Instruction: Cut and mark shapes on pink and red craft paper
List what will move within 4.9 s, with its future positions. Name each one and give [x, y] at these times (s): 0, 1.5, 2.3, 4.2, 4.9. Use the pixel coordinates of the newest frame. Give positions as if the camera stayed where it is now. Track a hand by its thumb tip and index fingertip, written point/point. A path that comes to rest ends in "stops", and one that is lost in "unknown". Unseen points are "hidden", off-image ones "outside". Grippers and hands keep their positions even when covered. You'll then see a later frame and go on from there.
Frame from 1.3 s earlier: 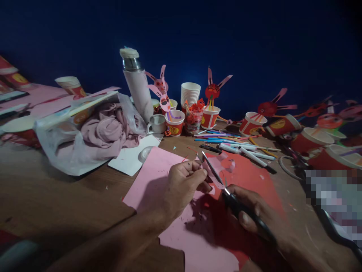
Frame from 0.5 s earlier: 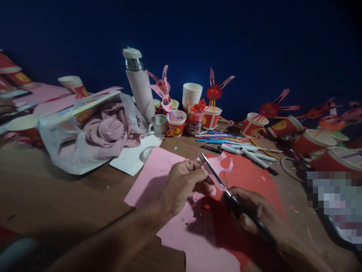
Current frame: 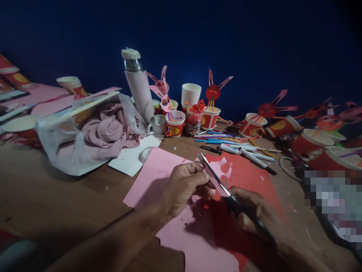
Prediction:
black-handled scissors: [229, 195] [230, 177] stops
small pink paper strip: [217, 184] [206, 167] [206, 168] [231, 185] [228, 190]
left hand: [209, 176]/[210, 180] [205, 166]/[202, 170] [209, 170]/[201, 171] [230, 191]/[218, 201] [225, 193]/[218, 202]
right hand: [237, 218]/[228, 213] [249, 191]/[237, 185] [248, 186]/[240, 188] [232, 196]/[231, 200] [236, 186]/[235, 196]

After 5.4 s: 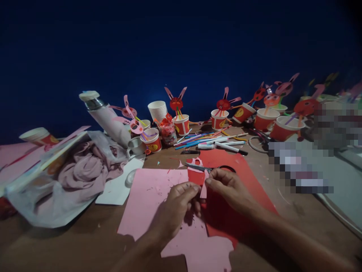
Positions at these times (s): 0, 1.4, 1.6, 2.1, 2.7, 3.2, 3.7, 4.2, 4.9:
small pink paper strip: [204, 187] [204, 184] [203, 185] [202, 187] [202, 199] [195, 184] [199, 183] [194, 181] [192, 179]
left hand: [198, 186]/[200, 198] [204, 191]/[202, 199] [203, 190]/[200, 197] [201, 197]/[201, 202] [204, 189]/[206, 207] [197, 184]/[195, 192] [197, 184]/[198, 196] [195, 182]/[196, 189] [193, 181]/[191, 181]
right hand: [205, 179]/[212, 186] [205, 180]/[211, 188] [205, 181]/[211, 190] [205, 188]/[208, 193] [207, 185]/[209, 188] [204, 181]/[206, 188] [199, 188]/[203, 195] [200, 186]/[205, 194] [202, 181]/[207, 192]

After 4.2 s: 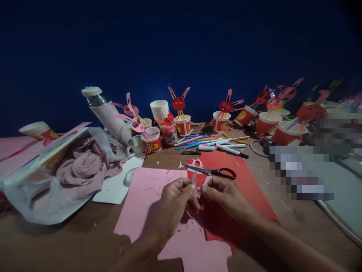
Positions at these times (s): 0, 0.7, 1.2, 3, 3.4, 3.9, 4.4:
small pink paper strip: [194, 182] [192, 180] [196, 179] hidden [190, 180] [178, 182] [180, 184]
left hand: [195, 183]/[196, 190] [193, 182]/[191, 182] [198, 187]/[195, 186] unknown
right hand: [200, 187]/[205, 196] [203, 183]/[208, 194] [204, 185]/[207, 191] [204, 180]/[209, 188] stops

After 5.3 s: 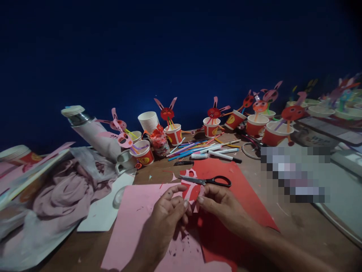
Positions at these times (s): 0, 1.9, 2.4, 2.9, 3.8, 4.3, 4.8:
small pink paper strip: [188, 194] [185, 192] [184, 193] [186, 194] [188, 196] [186, 201] [172, 202]
small pink paper strip: [200, 195] [201, 187] [200, 193] [199, 195] [200, 194] [196, 200] [197, 205]
left hand: [188, 200]/[185, 192] [186, 198]/[182, 183] [185, 198]/[186, 201] unknown
right hand: [197, 199]/[202, 206] [199, 190]/[203, 198] [196, 193]/[202, 199] [194, 200]/[199, 204] [195, 199]/[200, 204] [193, 201]/[200, 208] [193, 205]/[198, 211]

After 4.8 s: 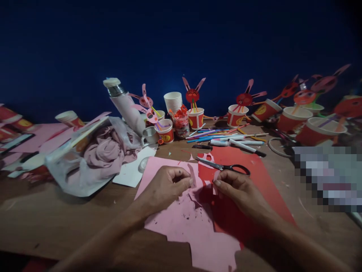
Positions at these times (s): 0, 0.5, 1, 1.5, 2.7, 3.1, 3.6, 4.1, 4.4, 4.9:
small pink paper strip: [192, 175] [178, 192] [167, 191] [162, 196] hidden hidden hidden hidden hidden hidden
small pink paper strip: [216, 181] [208, 184] [184, 190] [174, 193] hidden hidden hidden hidden hidden hidden
left hand: [192, 180]/[189, 188] [175, 199]/[170, 206] [168, 193]/[157, 210] [159, 201]/[161, 206] [161, 226]/[168, 211] [161, 236]/[169, 219] [163, 234]/[170, 218] [159, 228]/[164, 221] [154, 209]/[155, 214] [159, 218]/[168, 209]
right hand: [213, 180]/[217, 187] [207, 183]/[209, 190] [187, 196]/[185, 197] [177, 196]/[175, 188] [185, 213]/[180, 213] [180, 222]/[176, 214] [180, 206]/[175, 203] [188, 189]/[188, 189] [176, 208]/[179, 211] [185, 204]/[182, 210]

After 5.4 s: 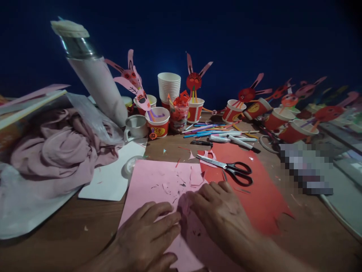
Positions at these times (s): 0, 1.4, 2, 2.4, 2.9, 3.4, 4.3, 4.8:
left hand: [174, 255]/[184, 229] [166, 238]/[176, 225] [170, 242]/[176, 228] [171, 245]/[177, 227] [170, 241]/[177, 224] [165, 231]/[175, 221] [160, 213]/[168, 217] [189, 236]/[195, 227]
right hand: [198, 205]/[192, 206] [198, 201]/[192, 204] [189, 213]/[177, 208] [200, 205]/[190, 206] [195, 221]/[186, 216] [182, 225]/[186, 224] [188, 227]/[181, 228] outside

